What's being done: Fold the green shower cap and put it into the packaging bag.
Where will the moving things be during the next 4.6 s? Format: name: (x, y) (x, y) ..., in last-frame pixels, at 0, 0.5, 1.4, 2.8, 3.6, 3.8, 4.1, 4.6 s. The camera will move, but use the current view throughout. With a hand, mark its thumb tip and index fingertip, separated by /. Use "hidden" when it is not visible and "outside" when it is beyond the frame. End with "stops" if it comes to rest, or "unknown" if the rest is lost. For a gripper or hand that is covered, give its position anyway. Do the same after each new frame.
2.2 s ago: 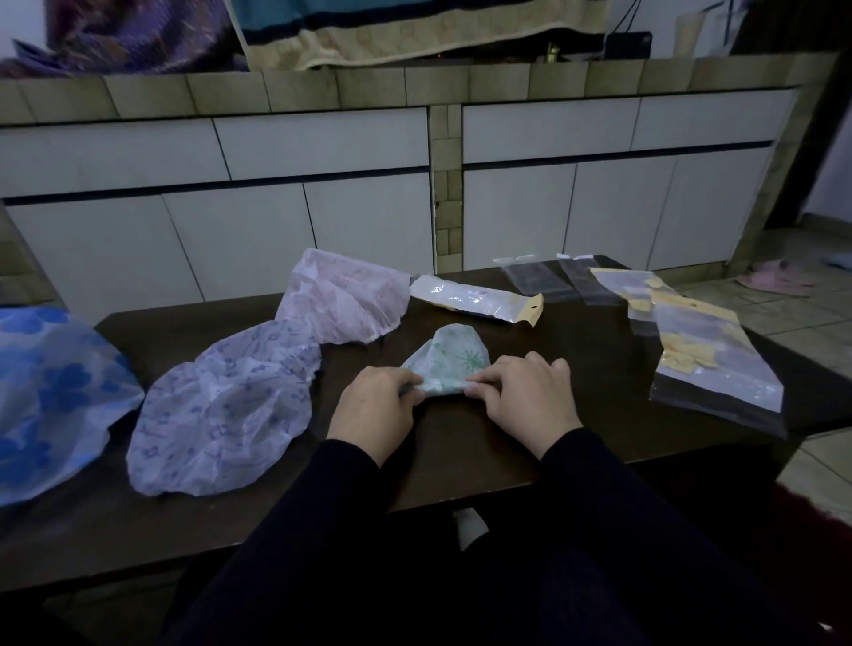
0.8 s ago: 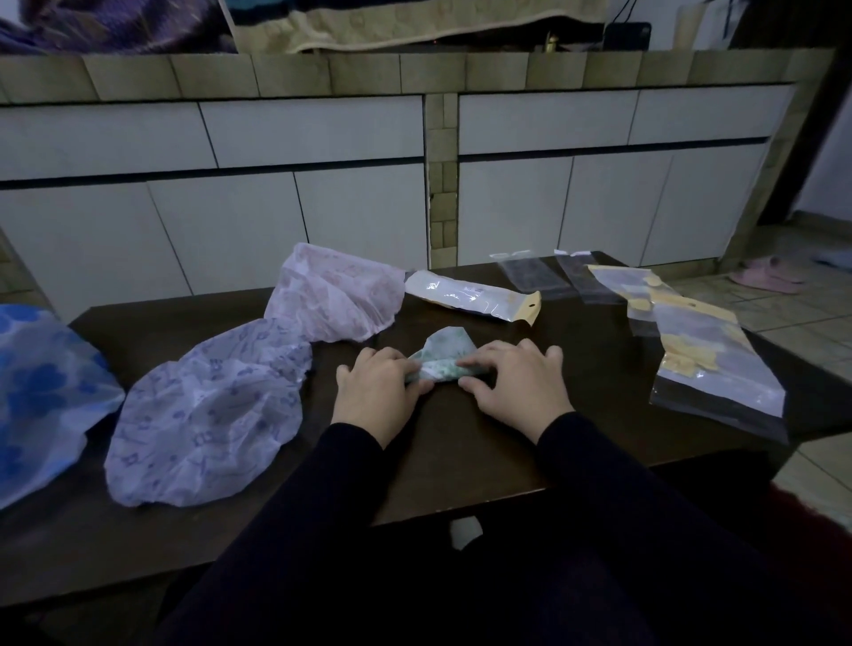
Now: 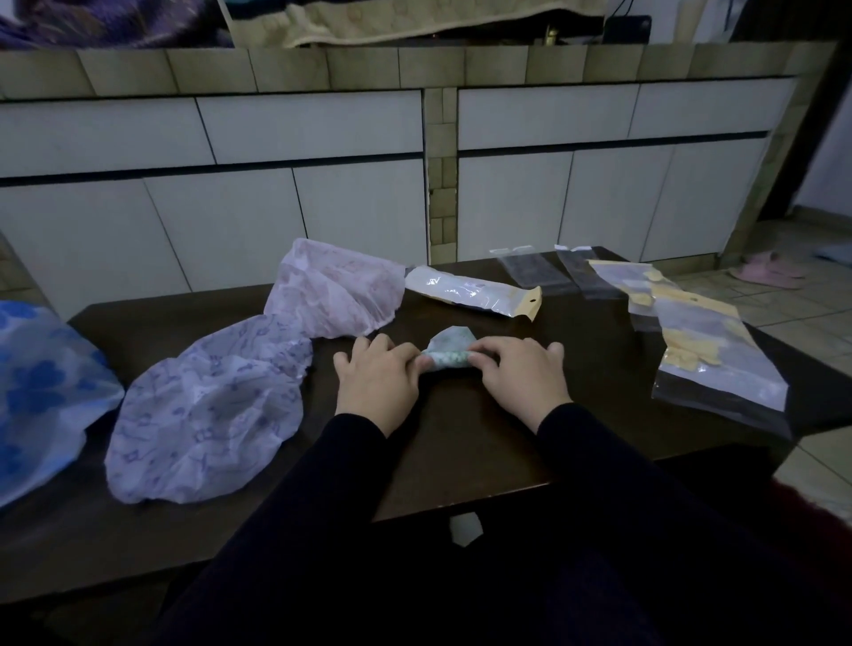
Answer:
green shower cap: (449, 350) (446, 351) (448, 347) (442, 350) (488, 344) (532, 341) (565, 350) (554, 345)
packaging bag with yellow header: (719, 357) (719, 357) (719, 357) (719, 357) (719, 357) (719, 357) (724, 346) (677, 314)
left hand: (423, 349)/(418, 355) (418, 335)/(414, 339) (440, 349)/(425, 334) (444, 349)/(434, 332) (470, 353)/(471, 333) (517, 345)/(518, 324) (546, 350)/(549, 328) (536, 349)/(537, 326)
right hand: (474, 345)/(469, 342) (471, 332)/(479, 336) (469, 328)/(469, 327) (449, 350)/(448, 334) (513, 342)/(516, 306) (613, 338)/(629, 310) (667, 351)/(673, 352) (658, 331)/(655, 341)

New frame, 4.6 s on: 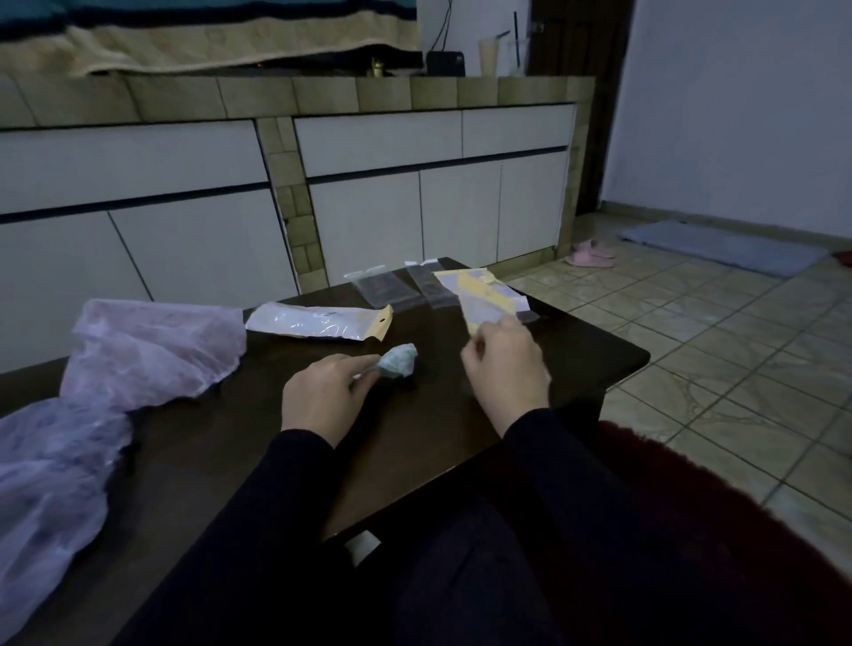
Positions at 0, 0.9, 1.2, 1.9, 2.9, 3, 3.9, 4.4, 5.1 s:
green shower cap: (394, 362) (280, 354) (328, 396) (262, 354) (284, 417) (280, 418) (294, 436) hidden hidden
packaging bag with yellow header: (489, 314) (345, 327) (379, 339) (416, 402) (427, 391) (425, 390) (398, 399) (364, 396) (363, 395)
left hand: (378, 371)/(377, 348) (270, 375)/(262, 350) (307, 396)/(308, 379) (256, 353)/(254, 336) (282, 401)/(289, 410) (278, 401)/(285, 411) (304, 415)/(311, 402) (284, 392)/(266, 395) (269, 403)/(293, 391)
right hand: (473, 333)/(475, 342) (377, 386)/(386, 397) (384, 393)/(418, 349) (321, 420)/(340, 411) (349, 384)/(354, 383) (353, 370)/(353, 371) (325, 405)/(321, 392) (338, 405)/(334, 367) (331, 394)/(334, 362)

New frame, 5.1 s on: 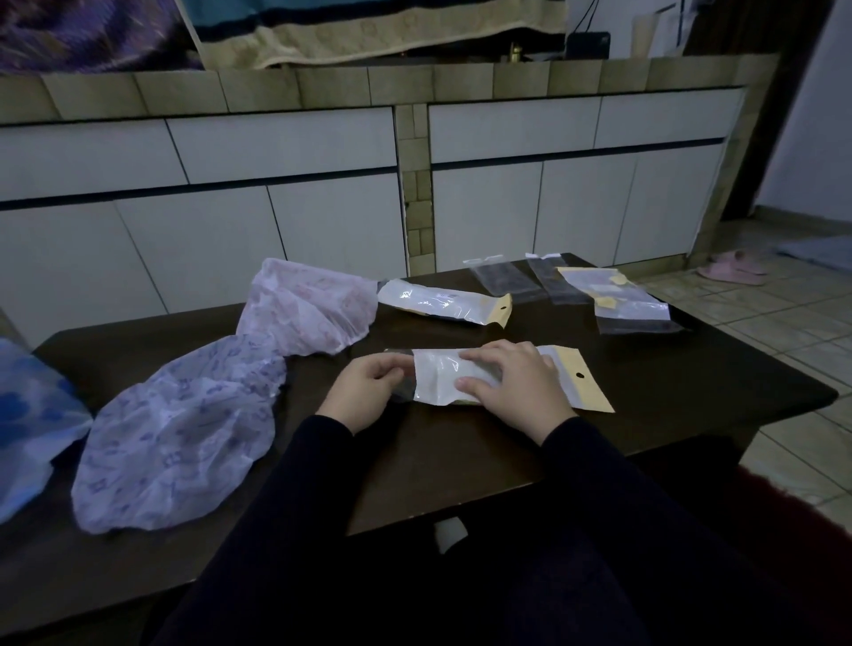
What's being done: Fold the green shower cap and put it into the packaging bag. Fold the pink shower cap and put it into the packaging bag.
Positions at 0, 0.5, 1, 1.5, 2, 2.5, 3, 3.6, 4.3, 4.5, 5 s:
packaging bag with yellow header: (499, 377) (498, 337) (493, 327) (497, 305) (425, 264) (418, 276) (393, 273) stops
pink shower cap: (307, 308) (307, 308) (307, 308) (307, 308) (301, 309) (286, 297) (351, 255) (404, 366) (414, 401) (421, 411) (414, 411)
left hand: (400, 370)/(423, 363) (380, 371)/(373, 355) (386, 350)/(379, 336) (352, 309)/(321, 255) (324, 320)/(305, 274) (305, 308)/(299, 272) (330, 248)/(332, 224) (356, 278)/(359, 305) (354, 339)/(357, 328) (375, 324)/(357, 310) (359, 324)/(347, 339)
right hand: (457, 371)/(461, 342) (465, 338)/(465, 313) (460, 329)/(465, 304) (466, 303)/(472, 285) (402, 265)/(411, 254) (387, 287)/(404, 262) (382, 234)/(369, 225) (438, 276)/(425, 293) (423, 324)/(412, 267) (402, 310)/(393, 314) (447, 307)/(446, 314)

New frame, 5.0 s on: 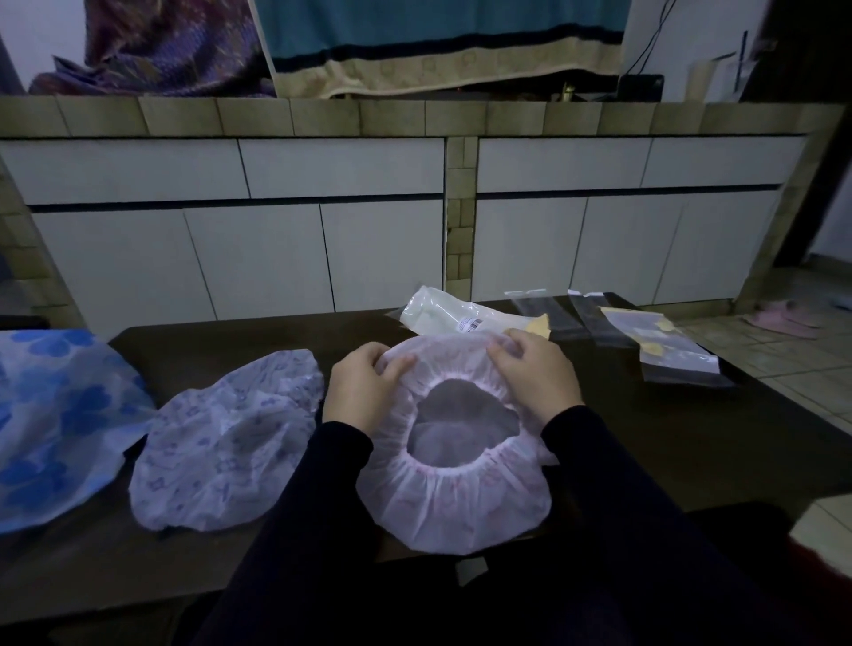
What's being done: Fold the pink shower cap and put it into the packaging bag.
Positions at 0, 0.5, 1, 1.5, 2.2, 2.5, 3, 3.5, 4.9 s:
pink shower cap: (454, 441) (449, 441) (445, 435) (438, 455) (448, 433) (449, 441) (468, 472) (438, 464) (431, 456)
left hand: (410, 352)/(397, 365) (398, 346)/(382, 374) (379, 334)/(375, 348) (394, 346)/(392, 343) (379, 343)/(376, 340) (388, 355)/(397, 318) (420, 346)/(416, 360) (416, 367)/(398, 350) (416, 429)/(402, 412)
right hand: (496, 343)/(493, 349) (478, 332)/(505, 357) (487, 329)/(501, 361) (477, 369)/(494, 376) (468, 363)/(493, 372) (480, 373)/(475, 372) (489, 360)/(494, 377) (456, 385)/(455, 371) (426, 411)/(425, 388)

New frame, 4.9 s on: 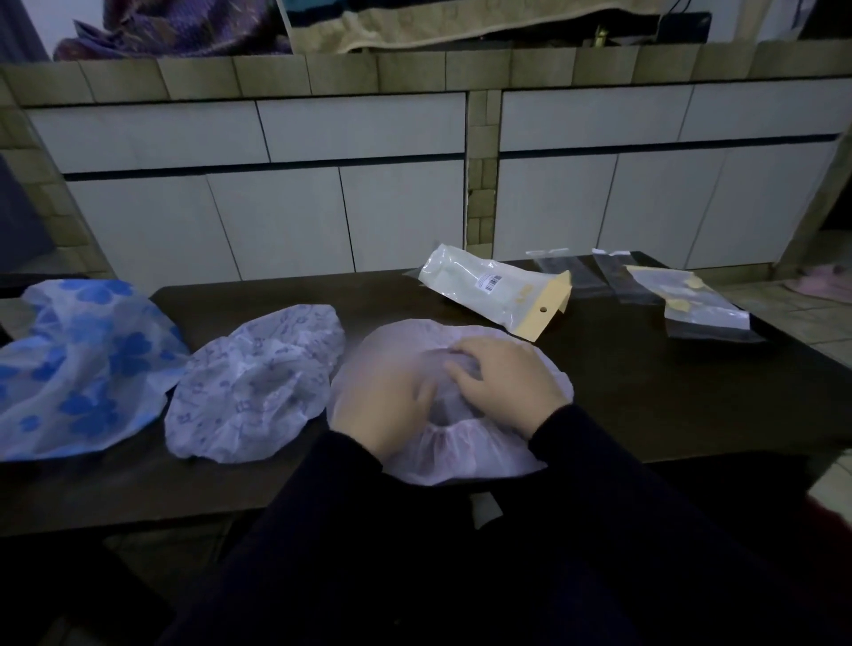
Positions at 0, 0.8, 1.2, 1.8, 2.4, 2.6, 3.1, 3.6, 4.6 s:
pink shower cap: (449, 401) (455, 412) (455, 396) (485, 382) (472, 379) (472, 370) (477, 378) (480, 370) (457, 427)
left hand: (435, 376)/(422, 362) (442, 473)/(432, 447) (423, 461)/(433, 430) (418, 354)/(407, 361) (423, 343)/(414, 345) (417, 331)/(408, 331) (423, 336)/(409, 326) (469, 367)/(463, 336) (435, 379)/(405, 392)
right hand: (445, 359)/(444, 338) (516, 485)/(499, 437) (509, 438)/(499, 421) (555, 367)/(562, 385) (526, 344)/(521, 349) (519, 338)/(527, 347) (517, 341)/(530, 344) (485, 355)/(481, 341) (475, 365)/(474, 357)

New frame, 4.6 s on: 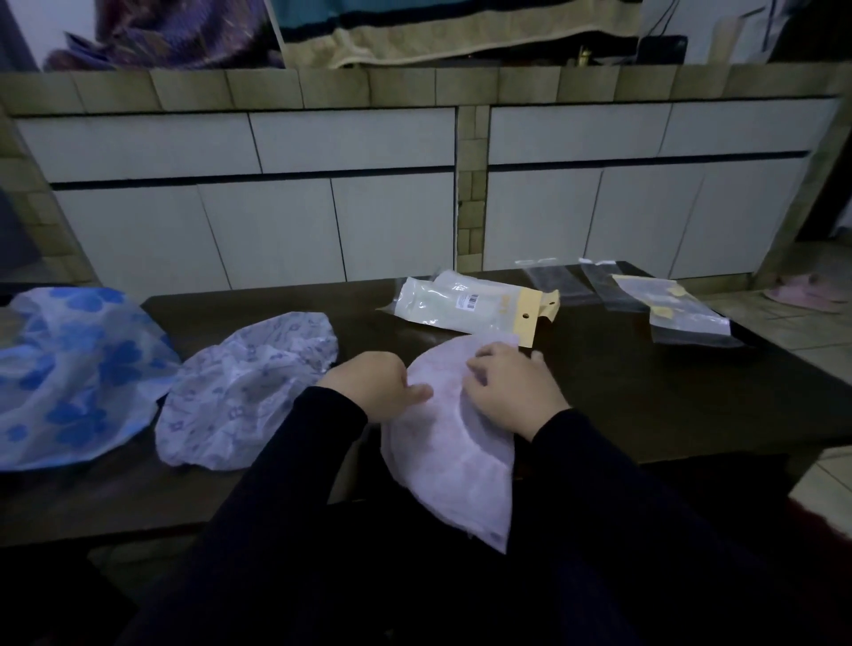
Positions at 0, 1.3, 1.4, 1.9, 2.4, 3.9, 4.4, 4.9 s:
pink shower cap: (450, 433) (413, 392) (417, 392) (418, 386) (414, 384) (403, 382) (403, 375) (405, 374)
left hand: (428, 386)/(399, 398) (449, 418)/(441, 422) (454, 437)/(445, 439) (439, 446)/(431, 438) (442, 446)/(431, 448) (438, 455)/(429, 437) (423, 432)/(422, 433) (404, 407)/(404, 412)
right hand: (468, 371)/(466, 364) (456, 446)/(455, 442) (461, 452)/(456, 443) (472, 470)/(456, 435) (463, 456)/(475, 452) (446, 416)/(443, 423) (450, 411)/(446, 421) (458, 390)/(463, 407)

